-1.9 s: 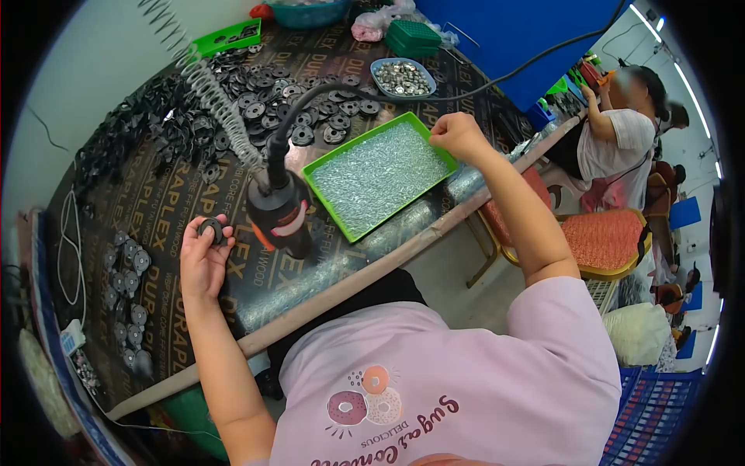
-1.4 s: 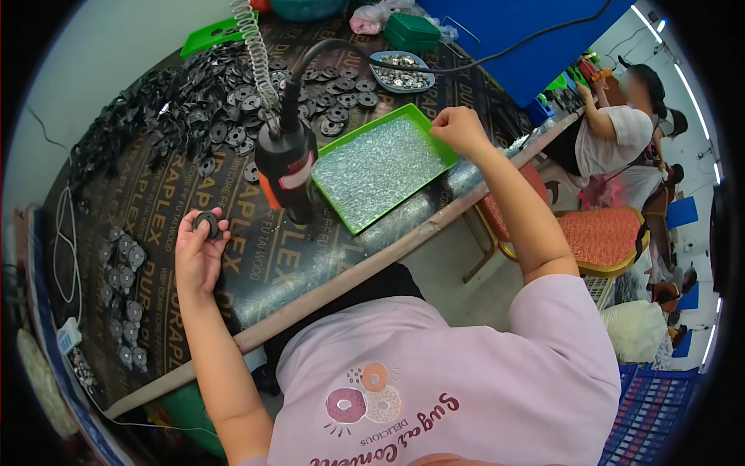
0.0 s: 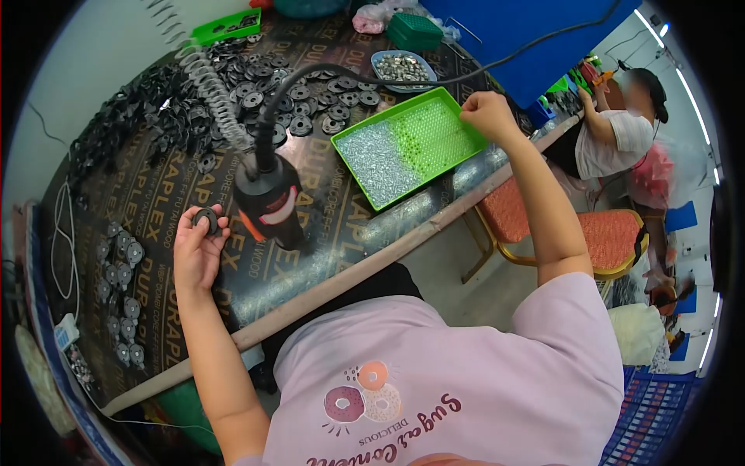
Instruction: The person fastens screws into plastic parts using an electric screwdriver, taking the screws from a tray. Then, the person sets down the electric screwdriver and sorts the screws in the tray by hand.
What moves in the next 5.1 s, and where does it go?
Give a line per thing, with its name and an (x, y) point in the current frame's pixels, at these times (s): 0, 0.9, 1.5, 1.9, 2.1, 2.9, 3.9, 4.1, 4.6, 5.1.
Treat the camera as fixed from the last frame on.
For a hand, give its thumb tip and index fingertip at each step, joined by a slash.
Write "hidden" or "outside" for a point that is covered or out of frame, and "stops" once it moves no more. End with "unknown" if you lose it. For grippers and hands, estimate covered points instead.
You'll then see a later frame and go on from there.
green tray of screws: (410, 148) (394, 158) (379, 164) stops
right hand: (464, 116)/(466, 112) (444, 130)/(446, 124) (389, 162)/(375, 151) (404, 164)/(393, 156) (396, 181)/(384, 175) (376, 168)/(364, 156) (400, 186)/(386, 177) (407, 166)/(398, 156) (405, 161)/(397, 152) (393, 165)/(383, 157)

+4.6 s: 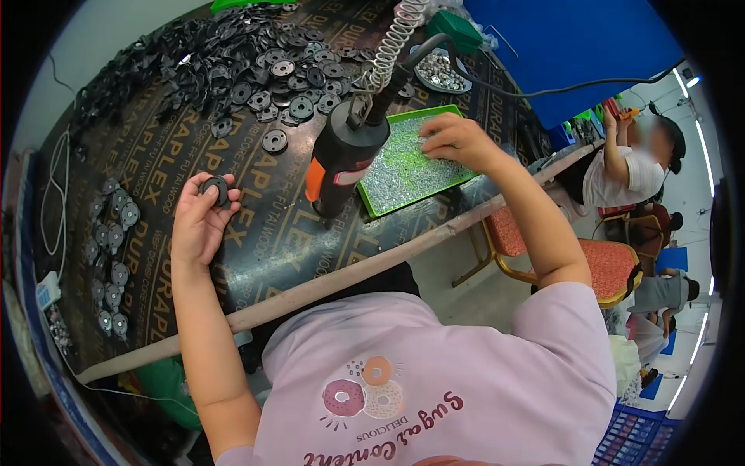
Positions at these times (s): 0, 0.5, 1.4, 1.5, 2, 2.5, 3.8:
right hand: (433, 161)/(427, 150) (421, 162)/(413, 152) (403, 160)/(395, 149) (410, 149)/(403, 136) (437, 151)/(425, 138) (454, 169)/(449, 160) (429, 178)/(419, 167)

